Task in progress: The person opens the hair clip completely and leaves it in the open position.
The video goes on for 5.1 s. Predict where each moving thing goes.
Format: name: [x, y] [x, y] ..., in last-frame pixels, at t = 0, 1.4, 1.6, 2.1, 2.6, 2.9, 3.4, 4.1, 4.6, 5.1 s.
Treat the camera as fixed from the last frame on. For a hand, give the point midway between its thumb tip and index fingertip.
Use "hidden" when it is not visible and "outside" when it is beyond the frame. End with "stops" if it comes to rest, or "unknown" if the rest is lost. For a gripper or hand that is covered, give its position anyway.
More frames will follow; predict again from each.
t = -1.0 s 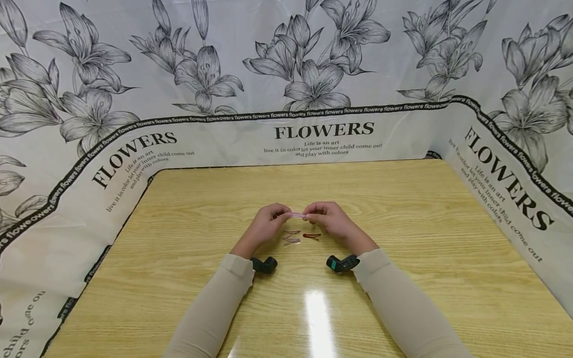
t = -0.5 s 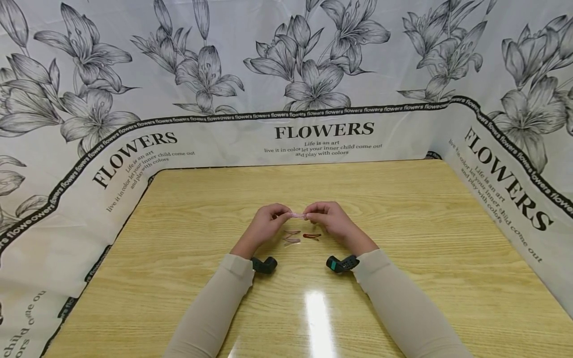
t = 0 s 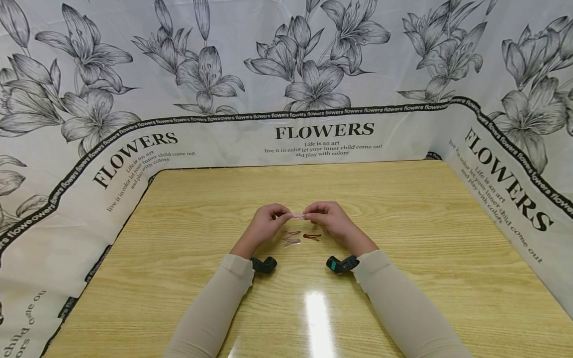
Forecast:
pink hair clip: [298, 216] [303, 220] [304, 221] [307, 225] stops
left hand: [302, 215] [307, 219] [307, 220] [311, 224] [312, 226] [312, 227] [312, 225] [314, 217] [315, 212] [315, 210]
right hand: [313, 214] [317, 218] [318, 219] [322, 223] [324, 225] [324, 224] [324, 224] [324, 217] stops

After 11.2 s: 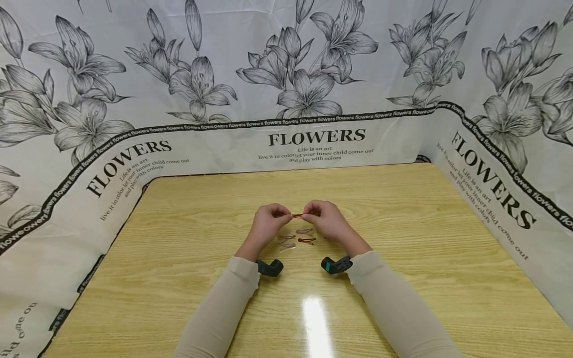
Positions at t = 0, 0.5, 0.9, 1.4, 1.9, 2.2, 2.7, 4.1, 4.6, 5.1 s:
left hand: [301, 215] [300, 215] [300, 215] [300, 214] [300, 214] [300, 214] [298, 215] [297, 225] stops

